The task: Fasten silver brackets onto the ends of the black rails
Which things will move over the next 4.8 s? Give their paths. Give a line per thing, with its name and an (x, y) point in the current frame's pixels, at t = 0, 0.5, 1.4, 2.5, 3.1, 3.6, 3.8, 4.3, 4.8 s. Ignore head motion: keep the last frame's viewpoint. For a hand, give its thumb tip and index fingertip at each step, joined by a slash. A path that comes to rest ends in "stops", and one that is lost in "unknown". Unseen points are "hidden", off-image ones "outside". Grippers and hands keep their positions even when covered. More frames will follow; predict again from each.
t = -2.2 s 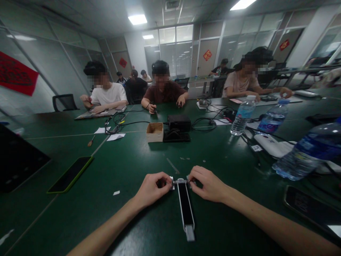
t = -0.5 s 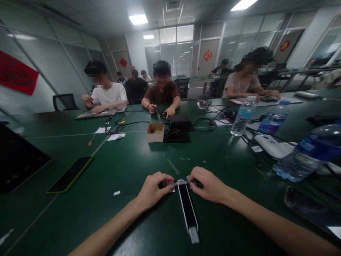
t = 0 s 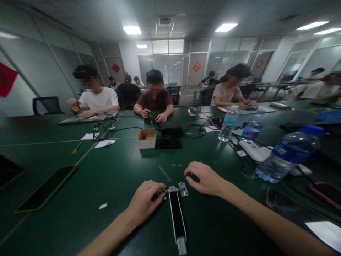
small silver nut: (196, 168) (196, 168) (182, 189) hidden hidden hidden hidden hidden hidden
right hand: (188, 180)/(186, 179) (198, 171)/(198, 173) (182, 192)/(180, 191) stops

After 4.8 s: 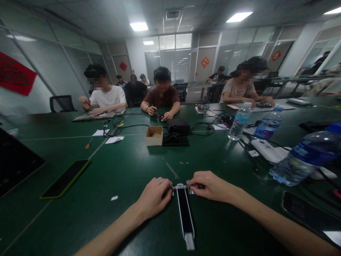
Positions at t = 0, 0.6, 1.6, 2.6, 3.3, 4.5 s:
right hand: (192, 189)/(189, 189) (193, 187)/(190, 187) (192, 191)/(190, 186) (192, 191)/(190, 187) (200, 173)/(197, 168) (178, 191)/(172, 189)

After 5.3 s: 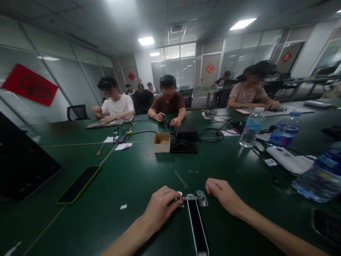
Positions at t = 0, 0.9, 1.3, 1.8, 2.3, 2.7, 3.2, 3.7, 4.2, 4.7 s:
black rail with silver brackets: (197, 224) (196, 224) (197, 223) (197, 224) (197, 224) (197, 224) (196, 223) (196, 223) (197, 225) (210, 204)
right hand: (206, 179)/(210, 195) (203, 200)/(201, 199) (202, 200)/(200, 200) (202, 200)/(200, 199) (203, 200)/(201, 199) (203, 199)/(200, 197) (203, 198)/(200, 197) (203, 198)/(199, 197) (203, 202)/(199, 201) (207, 206)/(201, 200)

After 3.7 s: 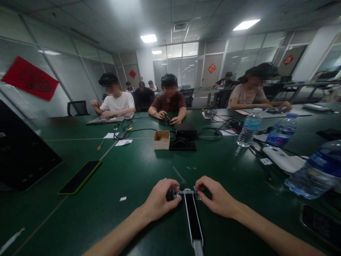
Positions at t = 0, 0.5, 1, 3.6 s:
black rail with silver brackets: (192, 215) (193, 217) (206, 198) (234, 148)
right hand: (200, 193)/(196, 192) (199, 196)/(195, 195) (203, 199)/(198, 194) (227, 149)/(224, 144)

